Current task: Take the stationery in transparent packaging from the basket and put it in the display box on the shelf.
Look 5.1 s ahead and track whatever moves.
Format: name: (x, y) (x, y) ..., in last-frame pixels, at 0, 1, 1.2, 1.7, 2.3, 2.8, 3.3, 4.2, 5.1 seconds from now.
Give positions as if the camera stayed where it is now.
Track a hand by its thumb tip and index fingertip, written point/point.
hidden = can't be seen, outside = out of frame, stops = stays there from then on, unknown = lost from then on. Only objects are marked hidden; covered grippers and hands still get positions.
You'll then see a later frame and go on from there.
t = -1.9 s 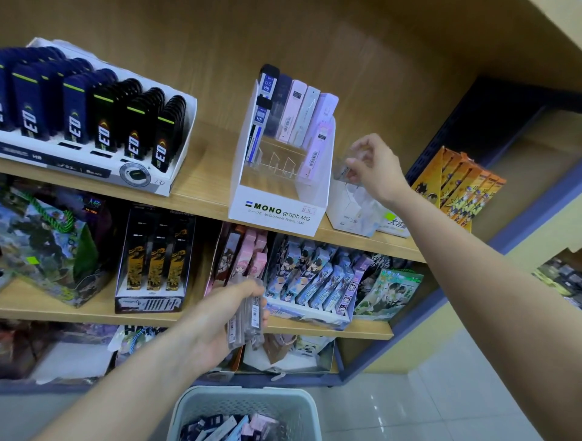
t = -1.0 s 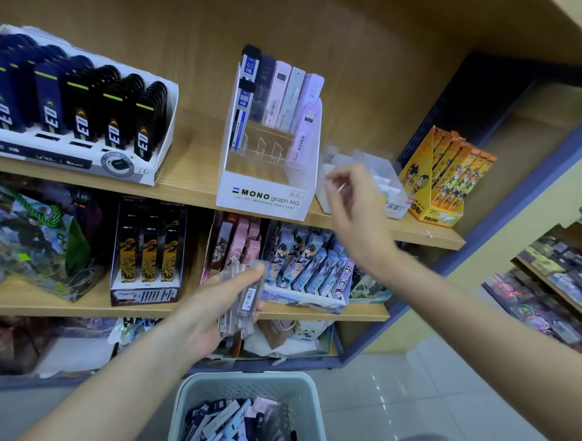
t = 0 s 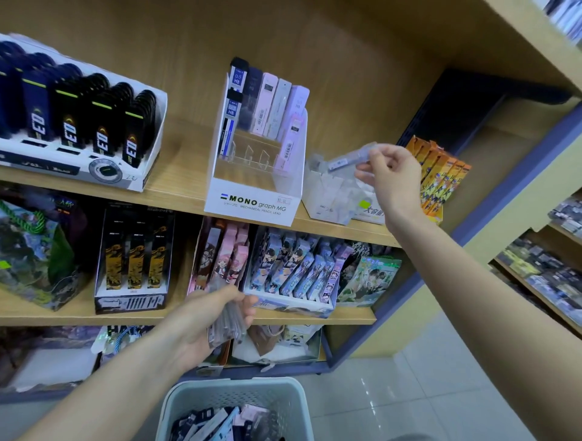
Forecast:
bunch of clear pencil lead cases: (226, 316) (228, 301) (227, 300) (222, 313) (227, 309) (229, 307) (232, 302) (228, 313) (230, 303)
clear pencil lead case: (350, 159) (322, 167) hidden hidden hidden hidden hidden hidden hidden
clear pencil lead case: hidden hidden (244, 294) (247, 310) (334, 199) (326, 165) (321, 167) hidden hidden
clear pencil lead case: hidden hidden hidden hidden hidden hidden hidden (293, 265) (318, 169)
left hand: (250, 298)/(254, 298) (248, 280)/(249, 278) (250, 277)/(248, 280) (255, 285)/(252, 286) (258, 280)/(257, 289) (251, 281)/(253, 274) (255, 274)/(257, 270) (258, 284)/(260, 297) (252, 273)/(252, 276)
right hand: (375, 150)/(370, 151) (330, 153)/(330, 150) (345, 169)/(341, 166) (251, 283)/(247, 290) (350, 183)/(343, 185) (336, 149)/(335, 144) (322, 158)/(326, 150) (310, 245)/(306, 242) (321, 162)/(322, 157)

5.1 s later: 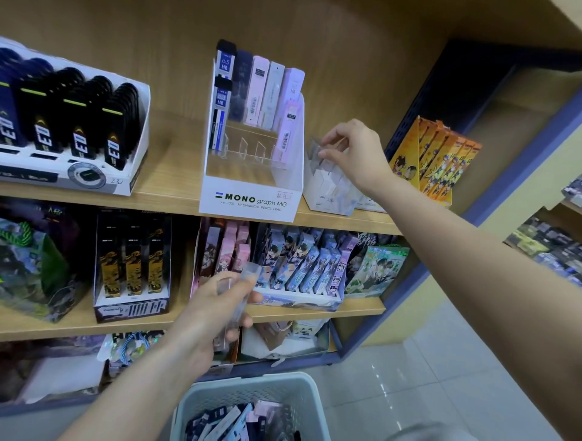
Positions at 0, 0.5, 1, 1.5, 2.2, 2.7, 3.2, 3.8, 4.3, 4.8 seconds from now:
clear pencil lead case: (244, 291) (254, 293) (316, 211) (329, 160) hidden hidden hidden hidden hidden hidden
clear pencil lead case: hidden hidden (235, 317) (232, 312) (249, 281) (307, 242) (329, 149) hidden hidden hidden
left hand: (255, 274)/(255, 277) (267, 277)/(271, 281) (258, 275)/(260, 286) (245, 263)/(257, 280) (253, 279)/(254, 277) (296, 247)/(292, 246) (284, 172)/(276, 144) (276, 199)/(271, 184) (223, 406)/(218, 401) outside/(173, 401)
right hand: (321, 150)/(322, 145) (305, 226)/(303, 238) (335, 200)/(329, 203) (337, 139)/(334, 139) (310, 195)/(307, 196) (323, 233)/(323, 227) (339, 142)/(330, 134) (344, 159)/(341, 157) (304, 371)/(306, 361) outside/(261, 437)

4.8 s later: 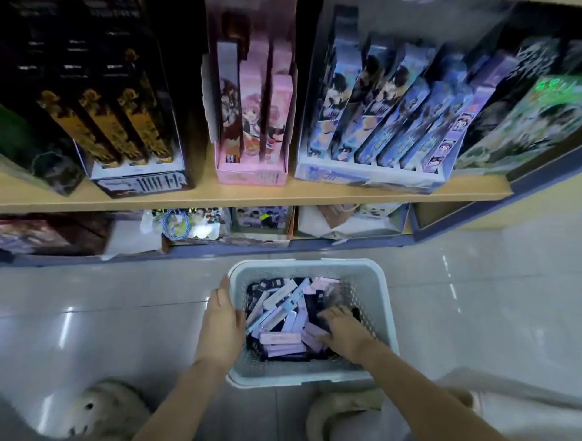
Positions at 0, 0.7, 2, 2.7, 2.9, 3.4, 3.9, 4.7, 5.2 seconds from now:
bunch of pastel pencil lead cases: hidden hidden (236, 319) (255, 327) (254, 323) (246, 322) (242, 321) (259, 324) (245, 323)
light blue pencil lead case: hidden hidden hidden hidden hidden hidden hidden (295, 335) (313, 352)
pale grey pencil lead case: hidden hidden hidden hidden hidden hidden hidden (273, 307) (267, 321)
left hand: (235, 310)/(225, 274) (276, 308)/(274, 296) (244, 305)/(245, 308) (264, 306)/(272, 301) (259, 300)/(270, 297) (255, 302)/(260, 303) (248, 302)/(252, 296) (266, 301)/(269, 299) (264, 303)/(255, 296)
right hand: (317, 331)/(317, 308) (295, 314)/(308, 325) (280, 355)/(279, 336) (273, 316)/(276, 319) (264, 330)/(264, 298) (294, 299)/(283, 282) (304, 298)/(301, 288) (279, 315)/(278, 318) (297, 323)/(291, 335)

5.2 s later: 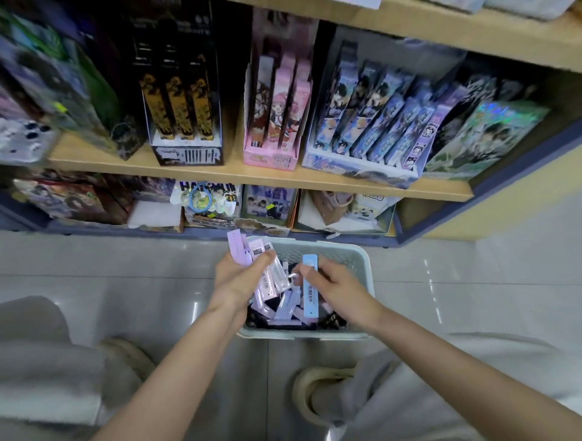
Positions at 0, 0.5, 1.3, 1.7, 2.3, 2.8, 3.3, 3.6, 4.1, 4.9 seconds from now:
bunch of pastel pencil lead cases: (257, 267) (244, 200) (183, 110) (183, 103) (181, 103) (198, 109) (193, 110) (191, 107) (190, 104) (195, 106)
light blue pencil lead case: (310, 286) (363, 155) outside outside outside outside stops
pale grey pencil lead case: (275, 267) (270, 202) (222, 114) (223, 107) (221, 107) (237, 116) (273, 58) outside outside outside
pale pink pencil lead case: (263, 272) (249, 205) (188, 115) (188, 108) (186, 106) (199, 114) (205, 111) (203, 105) (202, 103) (207, 105)
left hand: (274, 251)/(266, 248) (277, 177)/(263, 183) (208, 74)/(204, 80) (210, 65)/(206, 70) (209, 62)/(203, 67) (225, 73)/(229, 74) (226, 60)/(232, 70) (208, 53)/(220, 69) (208, 51)/(218, 64) (215, 55)/(223, 72)
right hand: (299, 265)/(294, 272) (360, 123)/(359, 130) outside outside outside (233, 57)/(235, 87) outside/(267, 37) outside outside outside

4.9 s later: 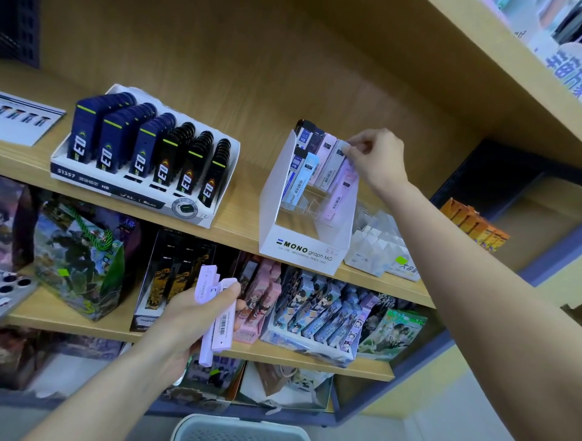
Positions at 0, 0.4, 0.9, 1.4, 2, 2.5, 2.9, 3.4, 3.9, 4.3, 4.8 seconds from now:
bunch of pastel pencil lead cases: (215, 314) (216, 317) (224, 337) (222, 328) (220, 314) (215, 309) (219, 316) (233, 343) (226, 341) (230, 331) (224, 323)
pale pink pencil lead case: (225, 316) (228, 320) (240, 340) (345, 210) (334, 149) (330, 149) (321, 159) stops
lavender pencil lead case: hidden hidden hidden (235, 330) (234, 313) (229, 306) (233, 312) (253, 345) (291, 324) (375, 212) (374, 156)
left hand: (239, 286)/(238, 291) (232, 296)/(238, 297) (246, 312)/(247, 311) (248, 304)/(246, 308) (246, 296)/(244, 295) (233, 289)/(236, 299) (243, 298)/(243, 298) (263, 324)/(261, 327) (257, 317)/(253, 332) (258, 311)/(257, 321) (251, 293)/(249, 306)
right hand: (346, 145)/(347, 142) (340, 190)/(340, 181) (244, 323)/(247, 313) (356, 204)/(367, 197) (344, 139)/(345, 125) (342, 132)/(338, 126) (333, 143)/(337, 127) (281, 300)/(284, 299) (302, 297)/(299, 301) (396, 199)/(393, 200) (391, 149)/(386, 145)

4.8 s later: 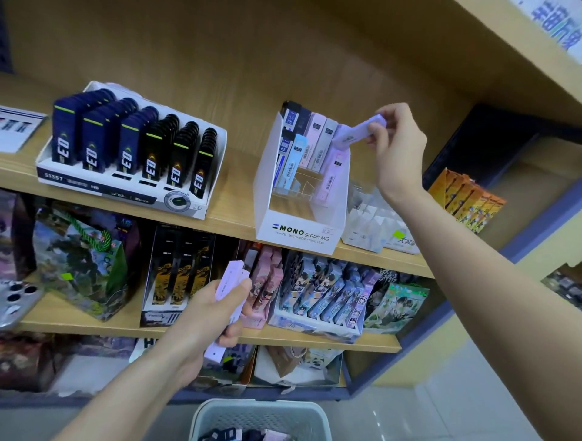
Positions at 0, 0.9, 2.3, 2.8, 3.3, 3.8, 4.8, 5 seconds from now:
bunch of pastel pencil lead cases: (228, 309) (233, 298) (244, 297) (235, 293) (232, 290) (235, 289) hidden hidden
lavender pencil lead case: (361, 131) (336, 147) (342, 142) stops
lavender pencil lead case: hidden hidden (317, 245) (300, 165) (277, 186) stops
pinkish purple pencil lead case: hidden hidden (251, 298) (241, 299) (240, 292) (241, 293) (286, 299) (340, 240)
lavender pencil lead case: hidden hidden (234, 292) (226, 287) (222, 286) (225, 282) (241, 278) (234, 271)
left hand: (252, 279)/(251, 291) (252, 276)/(254, 273) (258, 292)/(263, 296) (247, 286)/(254, 289) (244, 285)/(250, 291) (247, 286)/(251, 277) (259, 280)/(258, 290) (242, 262)/(237, 281)
right hand: (379, 122)/(373, 119) (358, 138)/(351, 113) (331, 237)/(328, 237) (313, 154)/(312, 153) (274, 179)/(275, 165) (305, 199)/(299, 192) (287, 304)/(293, 305) (326, 245)/(338, 232)

